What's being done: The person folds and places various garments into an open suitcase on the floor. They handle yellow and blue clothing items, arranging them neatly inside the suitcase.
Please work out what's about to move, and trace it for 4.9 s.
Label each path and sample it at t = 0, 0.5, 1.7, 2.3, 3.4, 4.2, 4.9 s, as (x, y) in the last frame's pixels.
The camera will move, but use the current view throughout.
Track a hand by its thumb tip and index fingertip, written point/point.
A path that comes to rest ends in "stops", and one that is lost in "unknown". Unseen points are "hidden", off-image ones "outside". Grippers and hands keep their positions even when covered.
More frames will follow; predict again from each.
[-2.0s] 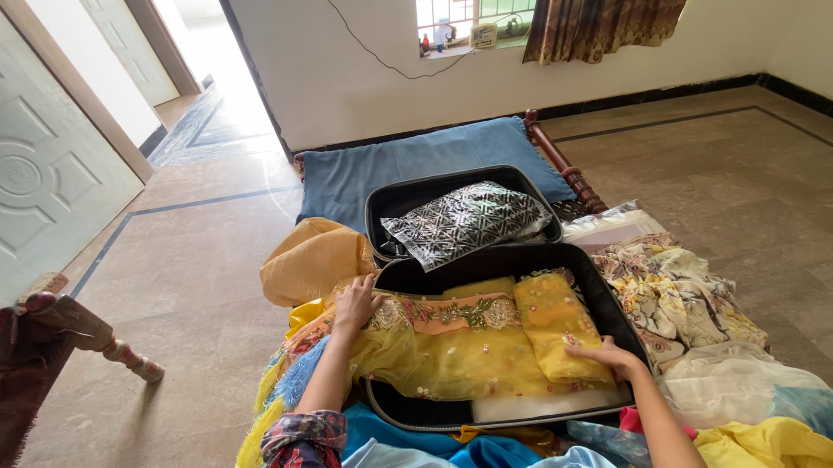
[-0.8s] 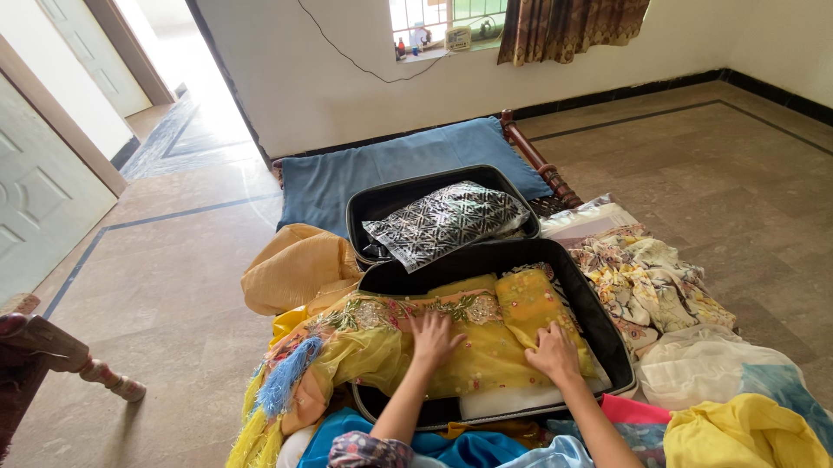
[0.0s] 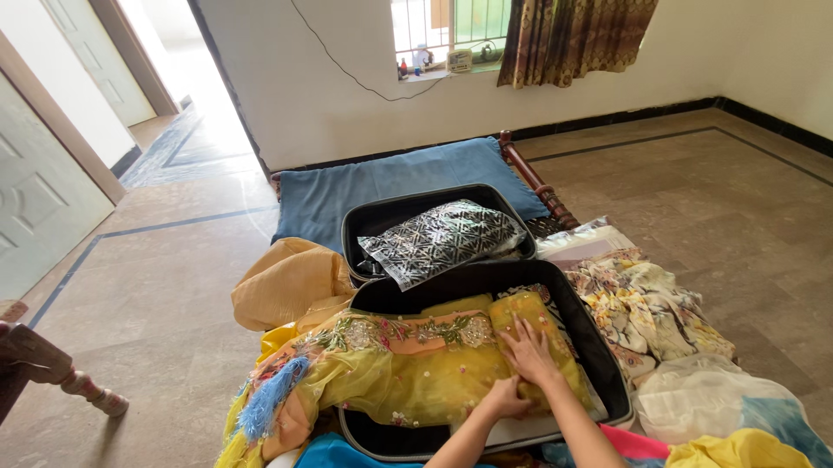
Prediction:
yellow embroidered scarf with blue and yellow tassels: (416, 367) (412, 366) (390, 368) (395, 367) stops
left hand: (538, 401)/(530, 380) (539, 408)/(543, 394) (457, 330)/(477, 342) (461, 347)/(445, 319) (469, 361)/(456, 335) (474, 350)/(466, 318) (476, 394)/(464, 351)
right hand: (503, 351)/(499, 330) (498, 357)/(501, 325) (498, 386)/(498, 336) (509, 355)/(510, 355) (488, 376)/(509, 367) (493, 389)/(495, 380) (506, 325)/(510, 311)

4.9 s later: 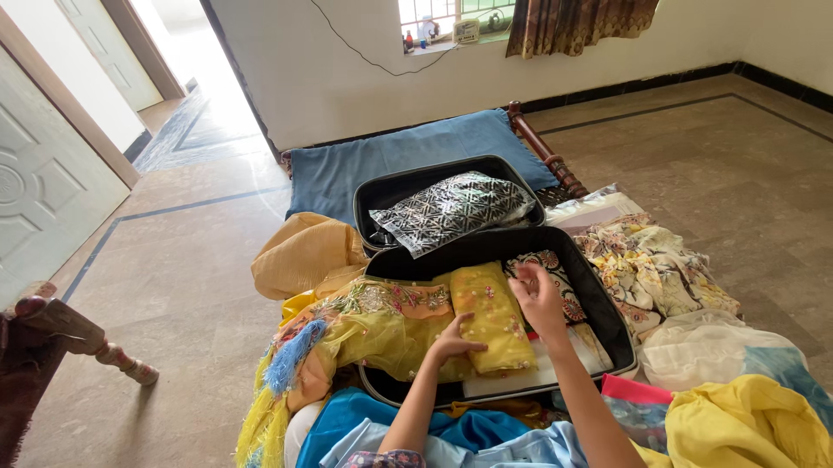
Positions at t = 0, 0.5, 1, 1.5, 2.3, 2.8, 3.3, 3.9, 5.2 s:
yellow embroidered scarf with blue and yellow tassels: (410, 330) (409, 334) (411, 330) (404, 335) (403, 332) (401, 332) (402, 330) (381, 333) (376, 331)
left hand: (484, 349)/(472, 312) (474, 338)/(462, 308) (486, 342)/(464, 308) (485, 352)/(463, 303) (489, 346)/(437, 313) (473, 336)/(442, 310) (471, 323)/(457, 305) (418, 297)/(435, 290) (383, 301)/(410, 281)
right hand: (512, 279)/(515, 268) outside/(464, 372) (509, 439)/(528, 350) (542, 248)/(559, 224) (487, 317)/(495, 319) (494, 316)/(492, 321) (490, 322)/(492, 324) (447, 329)/(451, 301) (438, 349)/(438, 344)

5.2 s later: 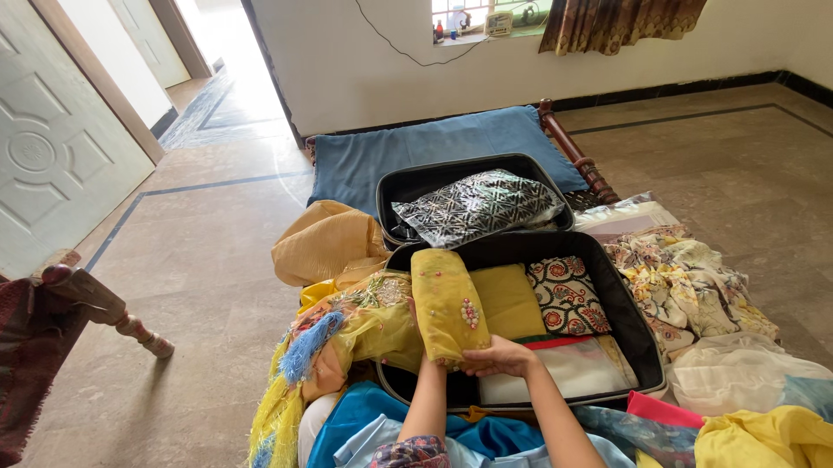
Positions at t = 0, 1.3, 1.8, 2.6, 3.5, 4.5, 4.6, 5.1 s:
yellow embroidered scarf with blue and yellow tassels: (404, 325) (412, 314) (414, 296) (463, 329) (463, 340) stops
left hand: (413, 295)/(440, 277) (458, 357)/(468, 373) (355, 296)/(353, 289) (382, 334)/(376, 321) (412, 323)/(404, 292) (425, 315)/(427, 290) (431, 307)/(432, 289) (451, 311)/(449, 300)
right hand: (466, 350)/(465, 344) (489, 287)/(479, 288) (503, 251)/(490, 254) (582, 302)/(576, 300) (557, 319)/(566, 313) (481, 301)/(483, 291) (466, 307)/(470, 293) (459, 311)/(472, 302)

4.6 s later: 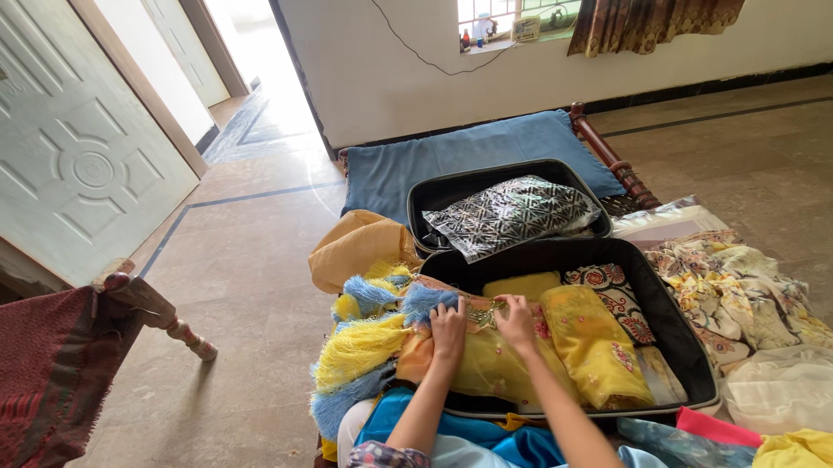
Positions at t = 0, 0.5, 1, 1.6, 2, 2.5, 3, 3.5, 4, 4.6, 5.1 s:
left hand: (457, 313)/(458, 295) (478, 317)/(476, 306) (443, 294)/(441, 286) (342, 266)/(330, 254) (404, 289)/(391, 308) (416, 292)/(408, 270) (388, 280)/(398, 264) (396, 286)/(406, 270) (411, 269)/(406, 260) (356, 269)/(334, 245) (398, 306)/(395, 293)
right hand: (494, 313)/(497, 299) (486, 317)/(499, 308) (492, 311)/(499, 308) (474, 337)/(497, 313) (476, 336)/(496, 313) (477, 334)/(496, 314) (478, 335)/(495, 315) (478, 336)/(495, 316) (431, 278)/(439, 263) (433, 273)/(435, 262) (411, 306)/(415, 292)

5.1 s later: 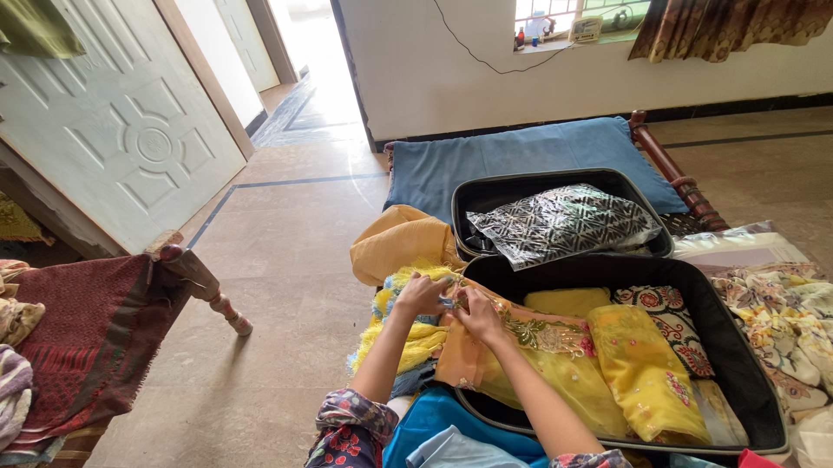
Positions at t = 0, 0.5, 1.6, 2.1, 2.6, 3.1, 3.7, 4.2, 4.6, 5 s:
yellow embroidered scarf with blue and yellow tassels: (534, 360) (534, 364) (521, 361) (526, 364) (527, 358) (522, 358) (523, 354) (519, 353) (522, 352) (515, 354)
left hand: (440, 308)/(438, 295) (366, 286)/(366, 278) (441, 376)/(465, 337) (475, 312)/(443, 304) (457, 297)/(437, 285) (631, 362)/(604, 352) (636, 355)/(620, 345) (657, 381)/(657, 379) (624, 369)/(602, 333) (602, 345)/(598, 346)
right hand: (455, 311)/(460, 297) (461, 307)/(461, 290) (620, 342)/(624, 326) (663, 373)/(664, 382) (660, 379)/(665, 364) (666, 367)/(668, 382) (660, 378)/(674, 377) (671, 366)/(658, 377) (663, 388)/(666, 376) (649, 389)/(667, 368)

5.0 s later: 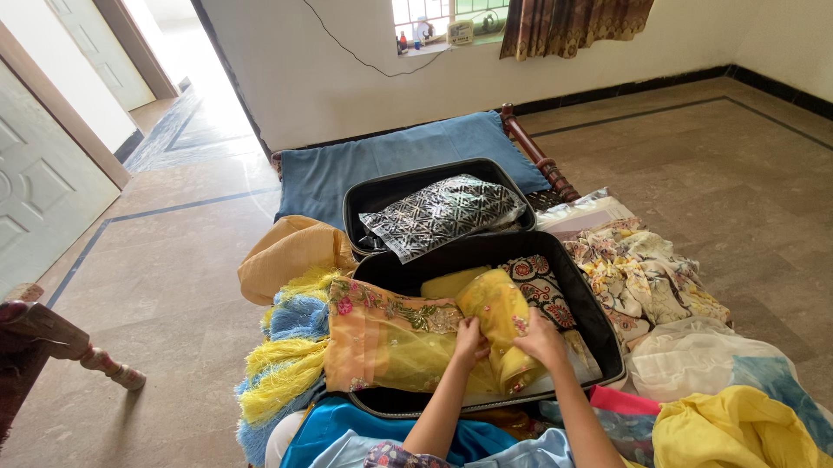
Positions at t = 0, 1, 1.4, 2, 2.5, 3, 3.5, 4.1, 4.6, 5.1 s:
yellow embroidered scarf with blue and yellow tassels: (406, 342) (380, 342) (380, 339) (380, 342) (379, 341) (368, 344) (356, 346) (382, 330) (417, 328) (387, 337)
left hand: (478, 316)/(479, 318) (431, 303)/(438, 305) (435, 306)/(445, 303) (432, 304)/(441, 304) (437, 305)/(440, 302) (415, 321)/(401, 303) (393, 332)/(389, 312) (422, 303)/(419, 286) (471, 305)/(466, 288) (409, 293)/(430, 305)
right hand: (515, 345)/(528, 324) (475, 335)/(480, 335) (466, 346)/(469, 343) (463, 363)/(466, 347) (465, 373)/(470, 351) (458, 378)/(459, 350) (415, 340)/(419, 350) (466, 302)/(465, 301) (505, 313)/(505, 294) (439, 342)/(442, 319)

